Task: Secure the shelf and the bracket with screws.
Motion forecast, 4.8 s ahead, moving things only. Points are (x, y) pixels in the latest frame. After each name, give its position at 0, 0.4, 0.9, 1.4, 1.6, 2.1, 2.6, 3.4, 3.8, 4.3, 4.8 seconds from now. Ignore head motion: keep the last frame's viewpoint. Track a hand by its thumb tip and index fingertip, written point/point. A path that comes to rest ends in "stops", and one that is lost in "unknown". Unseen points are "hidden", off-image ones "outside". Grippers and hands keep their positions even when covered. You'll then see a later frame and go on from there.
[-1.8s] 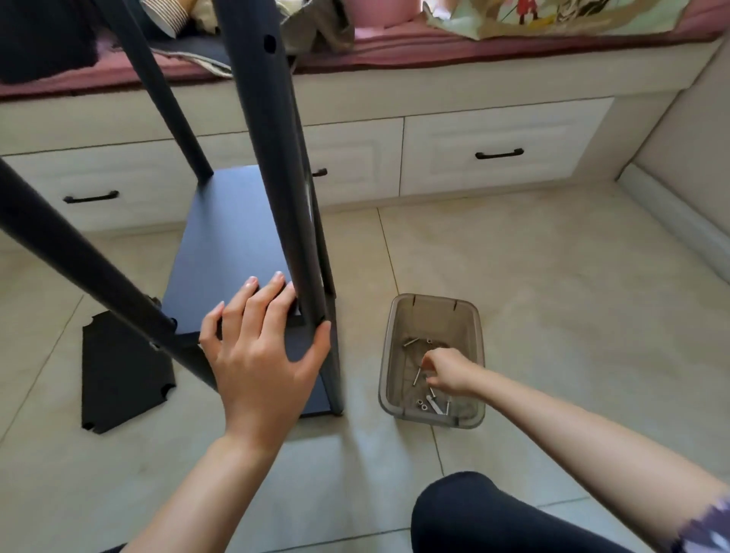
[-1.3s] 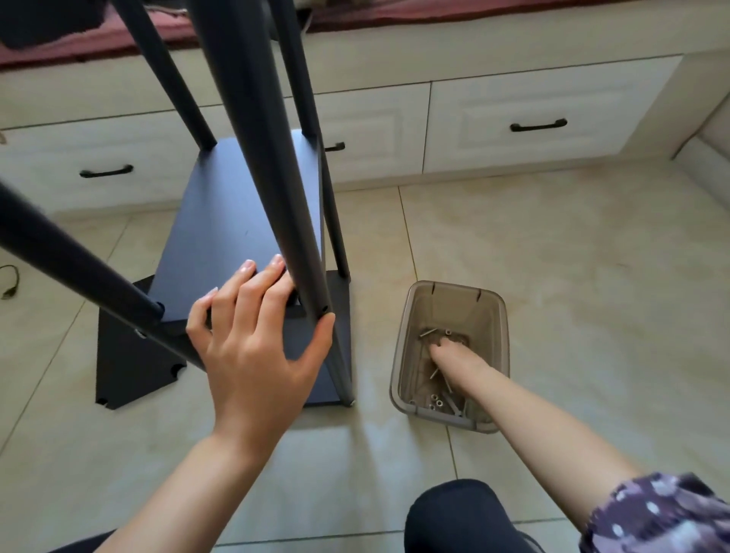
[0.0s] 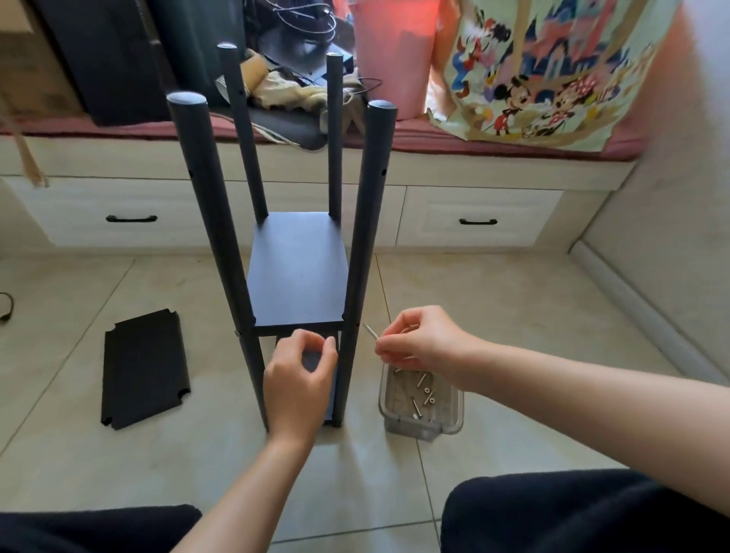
silver screw: (372, 332) (368, 336) (366, 332) (361, 329) (360, 328) (357, 327) (357, 327) (356, 328) (358, 328) (354, 330) hidden
left hand: (330, 341)/(329, 351) (337, 315)/(342, 315) (340, 316)/(346, 321) (336, 318)/(343, 324) (335, 319)/(342, 324) (335, 319)/(344, 325) (334, 318)/(343, 324) (334, 316)/(349, 319) stops
right hand: (378, 348)/(385, 345) (376, 348)/(383, 350) (373, 341)/(379, 343) (364, 333)/(368, 334) (364, 330)/(367, 332) (355, 329)/(362, 337) (356, 328)/(361, 328) (357, 326)/(361, 328) (359, 328)/(361, 329) (356, 329)/(360, 329) (353, 332)/(349, 304)

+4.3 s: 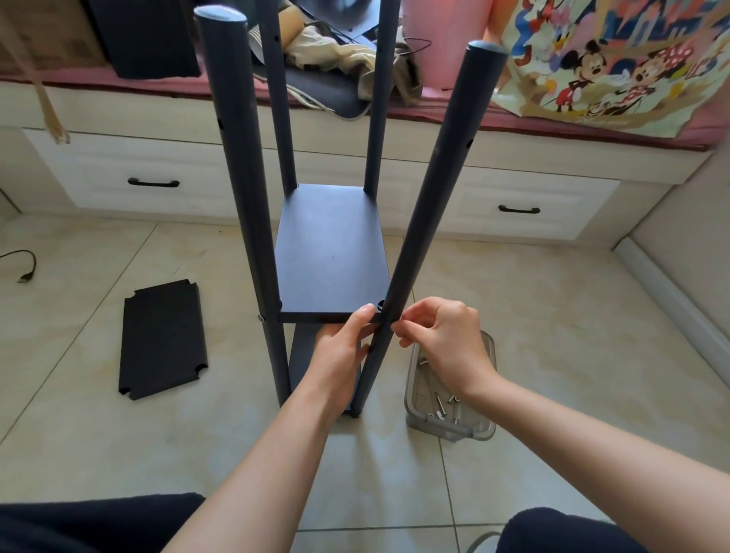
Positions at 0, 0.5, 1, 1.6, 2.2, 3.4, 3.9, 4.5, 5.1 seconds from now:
left hand: (370, 307)/(389, 309) (373, 304)/(388, 307) (373, 302)/(391, 311) (371, 304)/(388, 310) (367, 304)/(387, 309) (364, 306)/(379, 312) (360, 308)/(381, 307) (377, 336)/(348, 301) (380, 328)/(357, 294)
right hand: (395, 324)/(400, 324) (391, 328)/(389, 296) (392, 330)/(383, 291) (391, 327)/(387, 291) (388, 327)/(380, 285) (387, 328)/(379, 307) (381, 326)/(372, 300) (391, 302)/(384, 295) (364, 288)/(362, 311)

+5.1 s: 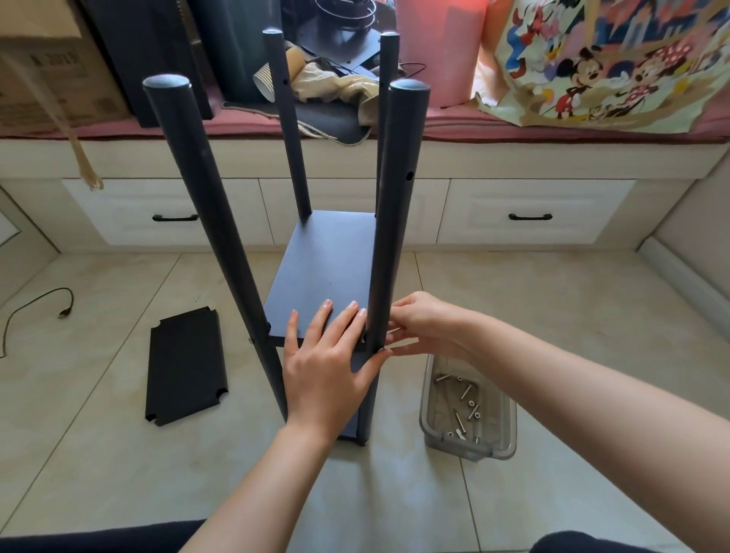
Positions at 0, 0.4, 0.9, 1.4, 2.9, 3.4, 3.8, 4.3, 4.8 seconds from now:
black four-post shelf rack: (325, 274) (326, 275) (332, 276) (341, 276) (265, 256) (193, 281) (160, 356) (167, 390) (165, 398)
small silver nut: hidden hidden hidden hidden (336, 318) (256, 305) (229, 350) (226, 389) (220, 400)
left hand: (384, 347)/(360, 314) (381, 343)/(360, 318) (379, 340)/(356, 328) (380, 340)/(359, 330) (316, 315)/(303, 303) (211, 316)/(200, 295) (180, 400)/(166, 378) (184, 446)/(178, 421) (180, 452)/(175, 431)
right hand: (367, 308)/(367, 331) (461, 367)/(460, 375) (457, 423)/(456, 423) (459, 427)/(452, 422) (340, 314)/(333, 319) (256, 305)/(254, 306) (231, 349)/(230, 348) (228, 391)/(229, 392) (222, 399)/(225, 402)

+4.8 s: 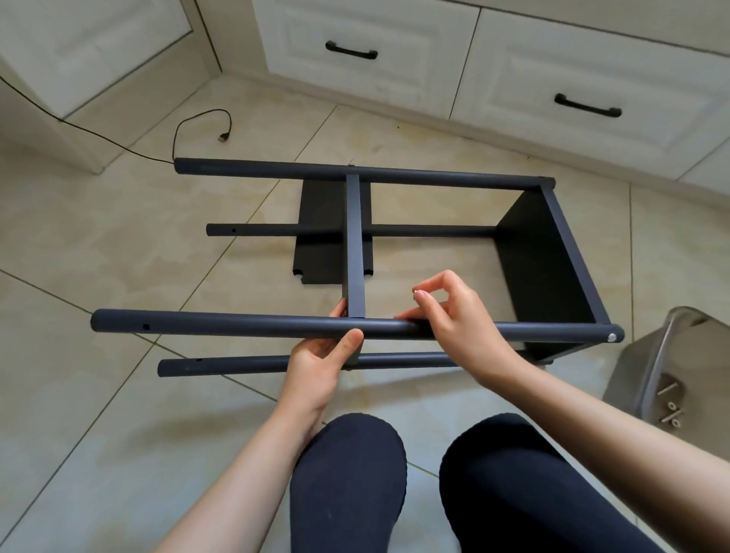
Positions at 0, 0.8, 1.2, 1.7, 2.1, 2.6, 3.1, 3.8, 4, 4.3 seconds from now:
small silver nut: (414, 291) (403, 316) (409, 312) (367, 334) hidden hidden hidden hidden hidden hidden
left hand: (364, 333)/(350, 303) (358, 350)/(303, 368) (364, 362)/(377, 290) (367, 358)/(370, 305) (368, 356)/(376, 295) (369, 356)/(378, 295) (370, 358)/(378, 298) (368, 357)/(375, 301) stops
right hand: (417, 291)/(419, 296) (405, 314)/(407, 320) (409, 309)/(412, 316) (368, 333)/(367, 333) (363, 338)/(369, 338) (363, 337)/(358, 347) (362, 340)/(368, 346) (364, 346)/(372, 347) (362, 343)/(366, 346) (363, 345)/(372, 341)

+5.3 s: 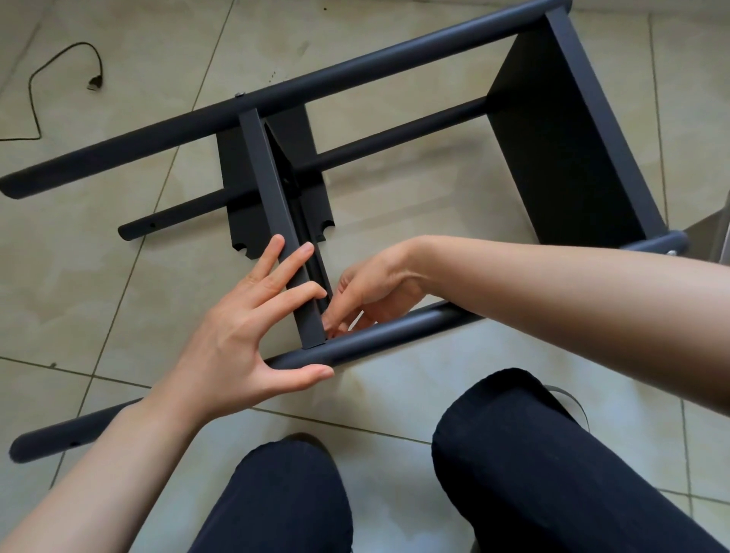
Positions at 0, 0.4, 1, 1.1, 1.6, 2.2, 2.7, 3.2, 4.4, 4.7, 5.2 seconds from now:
left hand: (334, 365)/(327, 297) (334, 365)/(327, 297) (334, 365)/(327, 297) (334, 365)/(326, 297) (334, 365)/(330, 296) (333, 364)/(329, 295) (333, 365)/(329, 296) (333, 364)/(332, 284) (278, 374)/(282, 319) (231, 401)/(233, 397) (241, 361)/(243, 358)
right hand: (325, 333)/(336, 337) (327, 332)/(334, 334) (327, 333)/(331, 335) (327, 332)/(331, 336) (328, 334)/(334, 333) (329, 334)/(334, 336) (327, 336)/(334, 338) (328, 332)/(337, 332) (360, 349)/(343, 329) (360, 351)/(342, 333) (359, 333)/(340, 320)

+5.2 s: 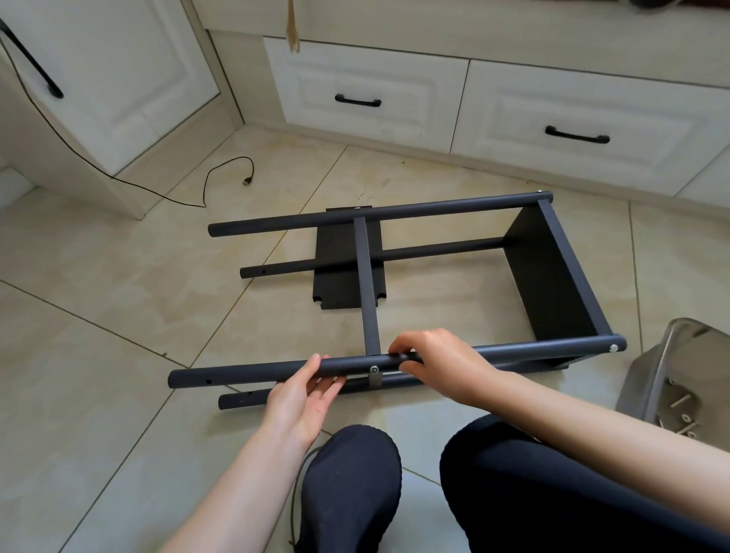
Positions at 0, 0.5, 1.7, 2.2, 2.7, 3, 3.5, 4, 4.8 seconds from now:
black four-post shelf rack: (367, 291) (370, 282) (530, 154) (646, 197) outside (644, 232) (629, 209) (703, 204) (647, 241)
silver screw: (374, 371) (374, 348) (556, 261) (576, 340) (624, 422) (522, 373) (475, 311) hidden hidden
left hand: (322, 362)/(322, 361) (316, 338)/(309, 335) (572, 132)/(539, 109) (671, 217)/(681, 171) (657, 298)/(726, 251) (653, 309)/outside (544, 224)/(583, 177) (485, 141)/(497, 88) (517, 217)/(498, 230)
right hand: (402, 358)/(390, 350) (400, 342)/(391, 335) (536, 299)/(550, 278) (539, 355)/(554, 342) (718, 245)/(699, 261) outside outside outside outside

